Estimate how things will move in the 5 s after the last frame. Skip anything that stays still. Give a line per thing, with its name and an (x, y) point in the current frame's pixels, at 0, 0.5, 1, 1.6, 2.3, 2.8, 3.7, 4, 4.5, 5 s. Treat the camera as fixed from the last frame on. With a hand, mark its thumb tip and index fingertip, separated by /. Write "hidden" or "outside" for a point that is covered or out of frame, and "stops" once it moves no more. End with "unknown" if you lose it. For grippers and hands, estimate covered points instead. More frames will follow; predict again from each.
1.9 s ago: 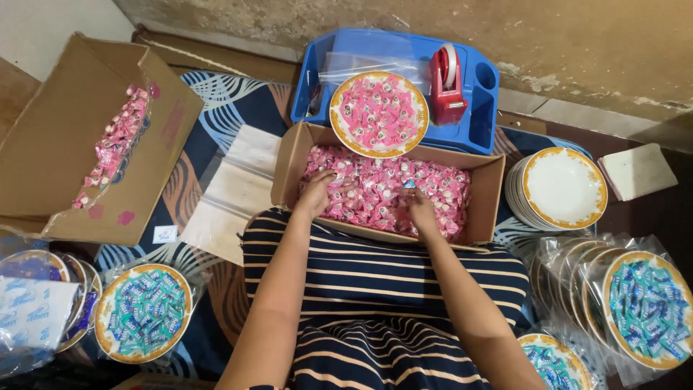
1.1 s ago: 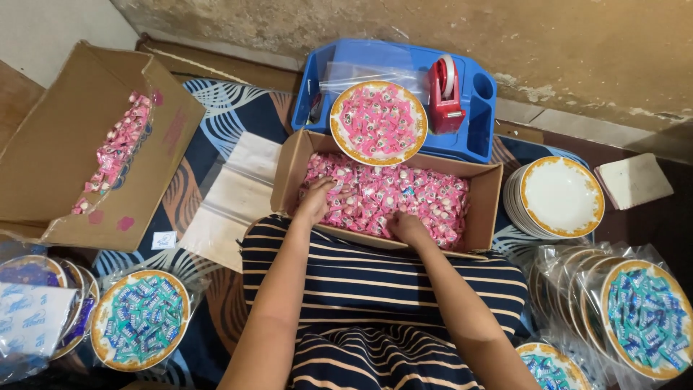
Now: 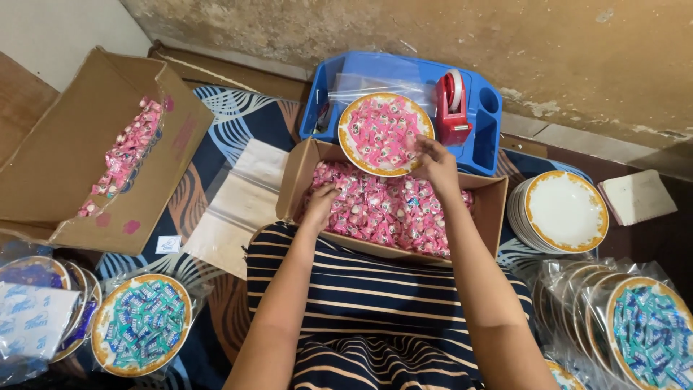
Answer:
pink wrapped candy: (412, 142) (406, 157) (413, 152) hidden hidden hidden hidden hidden hidden hidden
pink wrapped candy: hidden (362, 160) (361, 139) hidden hidden hidden hidden hidden hidden hidden
pink wrapped candy: hidden hidden hidden hidden hidden hidden (411, 210) (415, 206) (430, 196) (435, 154)
left hand: (342, 189)/(338, 184) (364, 166)/(363, 152) (364, 152)/(374, 129) (335, 149)/(332, 144) (344, 211)/(346, 199) (348, 208)/(348, 201) (351, 199)/(350, 191) (352, 200)/(349, 190) (346, 181)/(343, 176) (372, 146)/(368, 145)
right hand: (420, 153)/(422, 136) (408, 161)/(403, 149) (411, 153)/(415, 140) (410, 150)/(400, 134) (421, 160)/(423, 164) (393, 240)/(386, 225) (408, 215)/(409, 201) (416, 211)/(414, 200) (421, 200)/(427, 191) (427, 157)/(430, 152)

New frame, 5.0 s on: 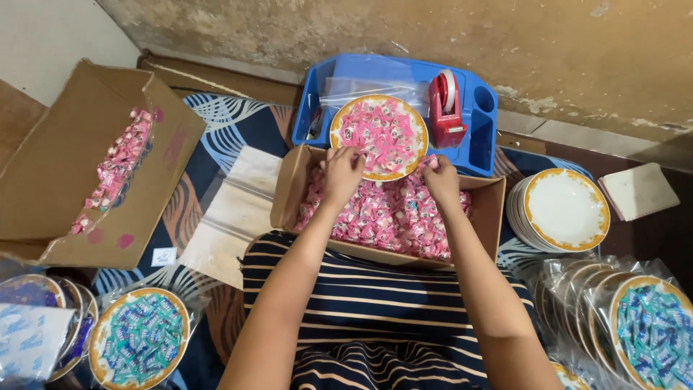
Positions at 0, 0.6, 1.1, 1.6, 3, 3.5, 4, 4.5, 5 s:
pink wrapped candy: (431, 163) (415, 147) hidden hidden hidden hidden hidden hidden hidden
left hand: (366, 158)/(362, 156) (365, 154)/(363, 152) (357, 159)/(357, 145) (366, 173)/(366, 168) (366, 175)/(369, 169) (360, 157)/(363, 149) (333, 187)/(327, 176) (356, 232)/(361, 217) (342, 208)/(342, 199)
right hand: (423, 166)/(426, 160) (415, 144)/(414, 141) (418, 151)/(415, 133) (419, 155)/(415, 142) (412, 165)/(402, 146) (402, 145)/(405, 141) (418, 192)/(420, 196) (377, 240)/(377, 225) (401, 219)/(398, 213)

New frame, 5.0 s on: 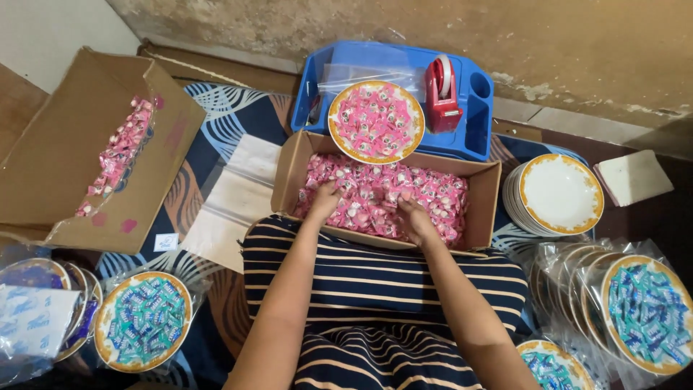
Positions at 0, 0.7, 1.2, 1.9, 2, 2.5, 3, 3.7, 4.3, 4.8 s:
pink wrapped candy: (404, 197) (416, 159) (412, 134) hidden hidden hidden hidden hidden hidden hidden
pink wrapped candy: hidden hidden hidden hidden hidden hidden (400, 197) (417, 161) (422, 132) (409, 126)
pink wrapped candy: hidden hidden hidden hidden hidden hidden hidden (326, 153) (362, 127) hidden
left hand: (340, 192)/(341, 183) (345, 185)/(330, 166) (363, 144)/(357, 123) (346, 187)/(336, 174) (352, 214)/(348, 194) (355, 206)/(357, 193) (350, 194)/(345, 182) (330, 161)/(324, 153) (369, 142)/(372, 129) (367, 137)/(371, 131)
right hand: (399, 200)/(396, 196) (414, 161)/(409, 168) (413, 140)/(412, 136) (400, 202)/(405, 194) (381, 220)/(387, 196) (385, 215)/(380, 211) (398, 201)/(398, 191) (425, 167)/(426, 167) (421, 133)/(427, 123) (415, 134)/(412, 123)

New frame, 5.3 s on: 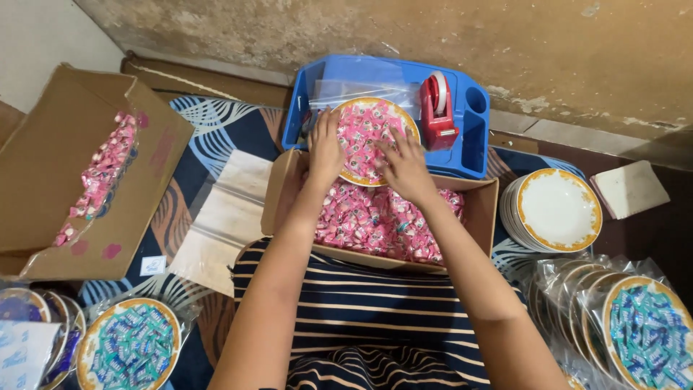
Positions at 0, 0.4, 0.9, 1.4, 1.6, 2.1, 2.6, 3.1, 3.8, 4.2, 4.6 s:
clear plastic bag: (366, 90) (366, 90) (366, 90) (359, 86) (359, 85) (359, 82) (351, 88) (342, 97) (340, 99) (334, 105) (335, 99)
left hand: (336, 144)/(338, 112) (343, 139)/(343, 110) (329, 123)/(333, 114) (338, 118)/(336, 114) (330, 115)/(328, 109) (328, 119)/(326, 113) (314, 111)/(298, 115) (340, 149)/(334, 151) (330, 151)/(325, 142) (338, 154)/(334, 150) (333, 156)/(330, 156)
right hand: (379, 164)/(374, 142) (356, 155)/(358, 134) (338, 150)/(339, 127) (341, 150)/(342, 129) (333, 154)/(336, 137) (413, 156)/(421, 150) (400, 159)/(405, 150) (399, 169)/(406, 162) (407, 156)/(416, 143) (399, 165)/(422, 157) (390, 171)/(403, 174)

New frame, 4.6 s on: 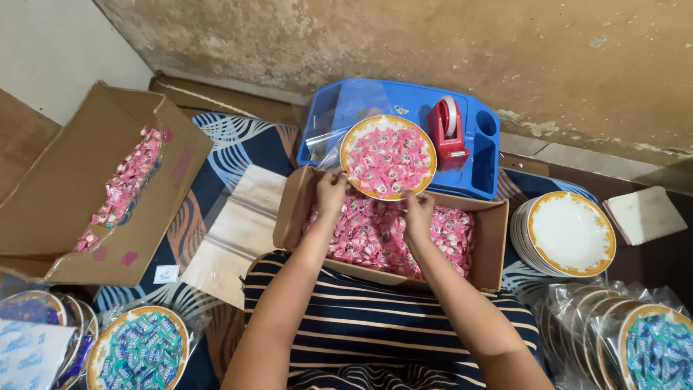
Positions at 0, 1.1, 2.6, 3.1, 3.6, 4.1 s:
clear plastic bag: (349, 124) (349, 124) (349, 124) (369, 121) (372, 119) (381, 121)
left hand: (348, 173)/(345, 173) (364, 181)/(358, 167) (367, 176)/(367, 153) (359, 169)/(368, 151) (355, 176)/(357, 155) (343, 155)/(341, 158)
right hand: (403, 190)/(416, 192) (373, 189)/(374, 172) (427, 171)/(439, 167) (407, 199)/(426, 180) (387, 189)/(420, 185) (417, 174)/(425, 161)

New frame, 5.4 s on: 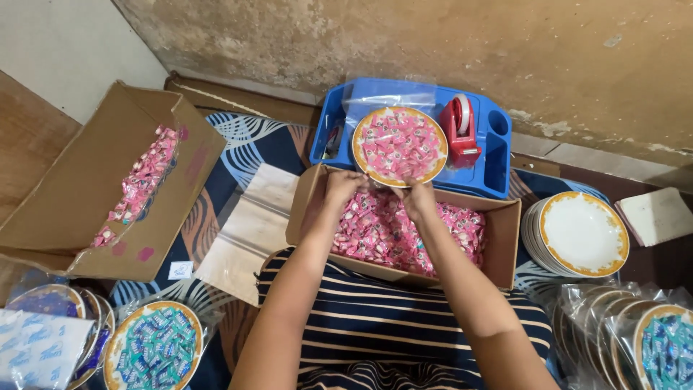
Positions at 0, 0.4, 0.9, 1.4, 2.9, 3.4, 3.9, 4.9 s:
orange-rimmed plate of pink candies: (400, 146) (399, 133) (398, 134) (390, 142) (381, 161) (379, 163) (357, 178) (106, 375)
clear plastic bag: (390, 135) (394, 150) (393, 159) (390, 161) (381, 165) (378, 164) (356, 182) (108, 378)
left hand: (365, 177)/(362, 176) (362, 202)/(359, 200) (351, 222)/(348, 218) (349, 224)/(346, 212) (323, 185)/(313, 184) (326, 168)/(332, 173) (322, 194)/(316, 191) outside
right hand: (407, 177)/(418, 174) (399, 165)/(419, 160) (402, 167)/(415, 161) (390, 247)/(386, 238) (432, 192)/(437, 195) (421, 176)/(428, 177) (404, 186)/(407, 182) (166, 338)/(158, 318)

